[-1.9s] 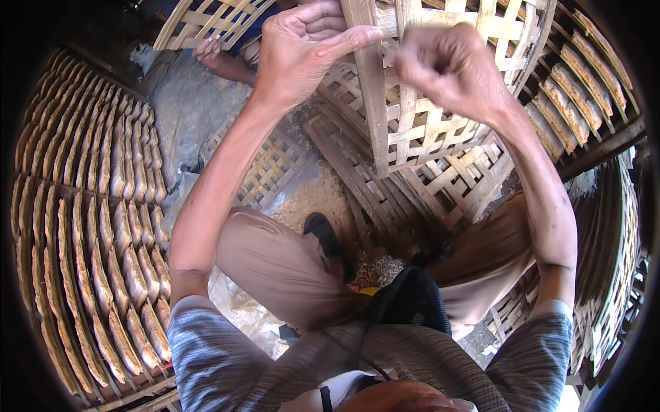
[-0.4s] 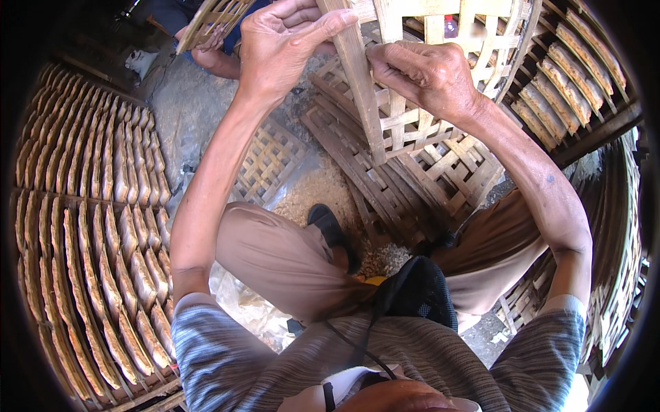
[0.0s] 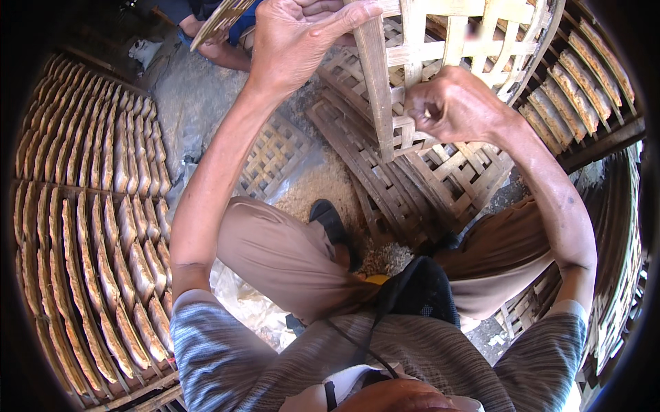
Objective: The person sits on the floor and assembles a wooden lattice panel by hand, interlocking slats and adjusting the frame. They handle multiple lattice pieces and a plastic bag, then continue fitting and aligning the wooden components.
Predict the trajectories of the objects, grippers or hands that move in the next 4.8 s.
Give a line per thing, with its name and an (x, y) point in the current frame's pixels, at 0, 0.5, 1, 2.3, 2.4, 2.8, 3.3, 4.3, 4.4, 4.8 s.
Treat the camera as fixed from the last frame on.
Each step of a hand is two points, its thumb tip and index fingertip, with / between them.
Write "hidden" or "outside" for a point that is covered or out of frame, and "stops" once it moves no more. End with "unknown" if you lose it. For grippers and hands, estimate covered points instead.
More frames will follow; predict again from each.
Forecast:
woven bamboo lattice panel: (454, 36) (455, 45) (455, 67) (423, 58) (430, 63) (438, 37) (431, 9) outside (457, 0) (444, 3)
left hand: (367, 9)/outside (394, 38)/(396, 24) (387, 85)/(395, 66) (351, 58)/(347, 39) (359, 54)/(357, 32) (357, 79)/(354, 59) (353, 83)/(351, 65) (358, 8)/(366, 3) (362, 14)/(370, 7) (368, 26)/(379, 21)
right hand: (426, 105)/(429, 113) (409, 112)/(412, 104) (547, 6)/outside (475, 124)/(477, 123) (471, 123)/(477, 124) (488, 104)/(496, 113) (511, 52)/(506, 55) (548, 16)/(556, 7) outside outside

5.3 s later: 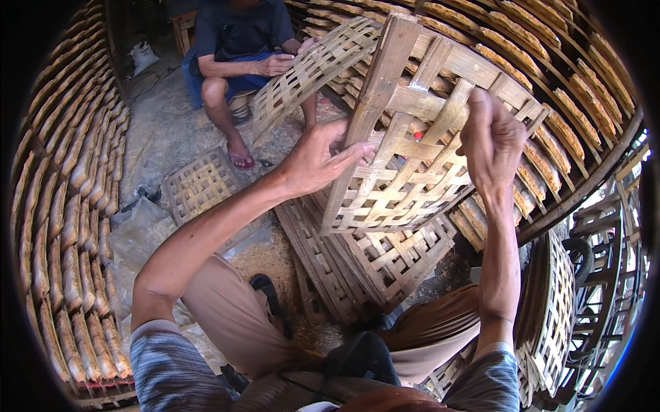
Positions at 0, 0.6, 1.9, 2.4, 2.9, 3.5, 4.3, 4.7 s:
woven bamboo lattice panel: (425, 144) (424, 144) (393, 161) (405, 182) (492, 140) (415, 145) stops
left hand: (367, 150)/(372, 143) (370, 152)/(376, 146) (339, 155)/(327, 142) (351, 135)/(355, 123) (376, 121)/(384, 99) (338, 142)/(332, 135) (350, 131)/(347, 123) (351, 130)/(346, 131)
right hand: (463, 96)/(464, 114) (429, 88)/(424, 101) (453, 164)/(449, 165) (474, 169)/(478, 158) (542, 164)/(523, 148) (467, 168)/(463, 176) (468, 174)/(473, 193) (467, 176)/(470, 194)

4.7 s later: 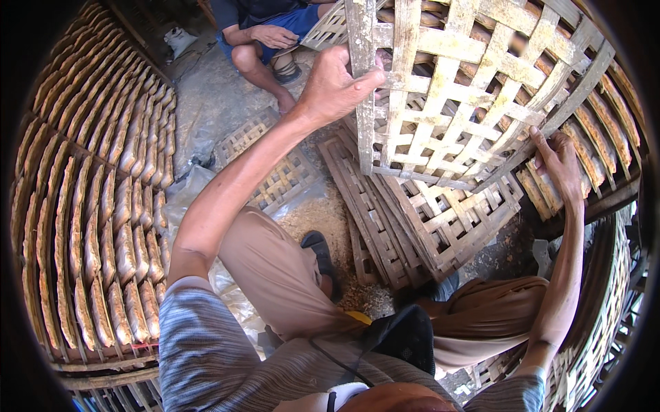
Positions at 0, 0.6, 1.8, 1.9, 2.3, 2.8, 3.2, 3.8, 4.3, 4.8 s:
woven bamboo lattice panel: (464, 88) (466, 86) (464, 84) (465, 85) (462, 82) (464, 82) (461, 79) (464, 86) (463, 95) (458, 99)
left hand: (384, 70)/(381, 72) (396, 64)/(396, 64) (382, 54)/(384, 31) (381, 54)/(383, 33) (379, 55)/(382, 37) (394, 57)/(387, 43) (388, 66)/(380, 53) (387, 91)/(380, 71) (388, 109)/(380, 87) (383, 118)/(379, 113)

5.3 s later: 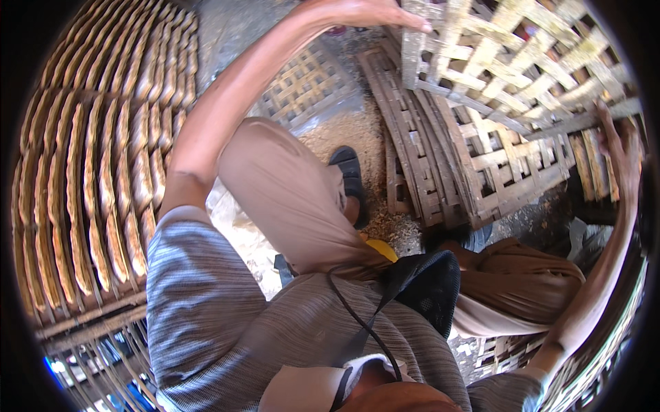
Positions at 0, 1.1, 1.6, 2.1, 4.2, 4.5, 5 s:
woven bamboo lattice panel: (516, 51) (524, 125) (519, 128) (480, 135) (474, 132) stops
clear plastic sheet: hidden hidden (235, 200) (249, 206) (310, 32) (306, 72) (323, 47)
left hand: (431, 25)/outside (239, 5)/(256, 2) (270, 202)/(262, 197) (279, 211)/(260, 197) (224, 65)/(223, 60) (234, 56)/(225, 28) (265, 53)/(285, 47)
right hand: (601, 111)/(605, 124) (579, 146)/(585, 133) (554, 128)/(564, 121) (439, 104)/(435, 91) outside (249, 26)/(254, 13) outside

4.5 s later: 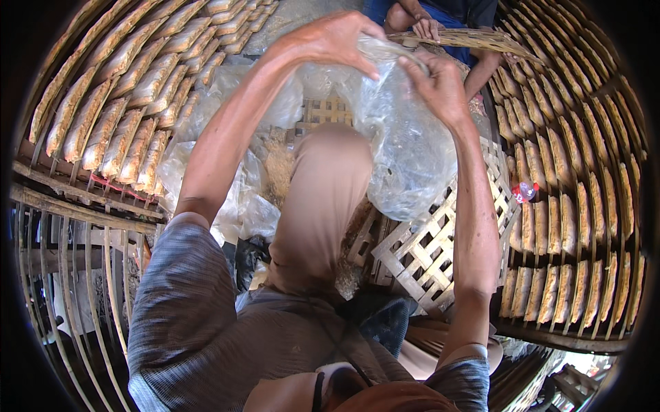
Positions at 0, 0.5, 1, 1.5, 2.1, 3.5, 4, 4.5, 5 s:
woven bamboo lattice panel: (438, 237) (438, 237) (438, 237) (438, 237) (438, 237) (438, 237) (438, 237) (438, 237) (454, 230)
clear plastic sheet: (402, 129) (410, 116) (393, 82) (400, 102) (426, 122) (341, 90) (336, 99) (362, 103) (362, 103)
left hand: (387, 79)/(380, 47) (382, 89)/(374, 88) outside (428, 57)/(416, 36) (388, 124)/(378, 99) (335, 80)/(320, 62) (304, 106)/(295, 92) (340, 138)/(340, 135) (402, 217)/(405, 221)
right hand: (399, 67)/(401, 58) (470, 82)/(454, 90) (477, 80)/(473, 76) (449, 53)/(449, 42) (498, 56)/(490, 53) (366, 134)/(366, 136) (363, 132)/(361, 138) (458, 214)/(454, 211) (473, 270)/(475, 277)

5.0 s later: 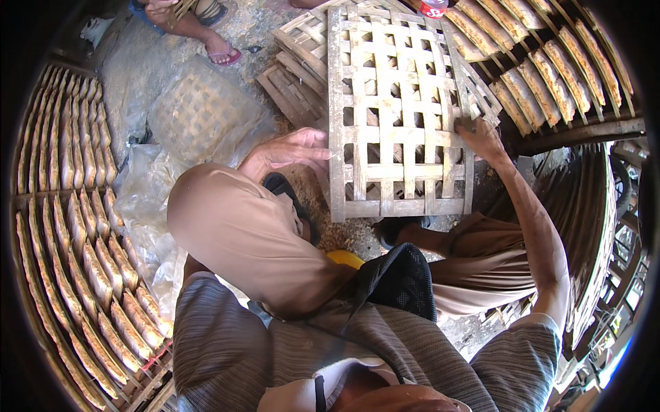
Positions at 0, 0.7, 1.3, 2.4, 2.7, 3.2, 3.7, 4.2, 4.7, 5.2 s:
woven bamboo lattice panel: (397, 108) (321, 91) (335, 68) (361, 39) (358, 44) (375, 44) (365, 41) (367, 49) (369, 56) (378, 36)
left hand: (330, 155)/(340, 150) (243, 118)/(244, 113) (192, 121)/(195, 110) (167, 135)/(162, 122) (166, 134)/(161, 118) (164, 130)/(164, 112) (161, 135)/(162, 115) (169, 138)/(168, 122) (171, 127)/(172, 119) (169, 130)/(170, 128)
right hand: (456, 125)/(465, 127) (404, 111)/(420, 122) (428, 28)/(462, 35) (496, 43)/(512, 42) (501, 29)/(502, 57) (473, 68)/(479, 37) (480, 73)/(483, 60) (464, 76)/(471, 69) (481, 92)/(501, 98) (492, 51)/(496, 53)

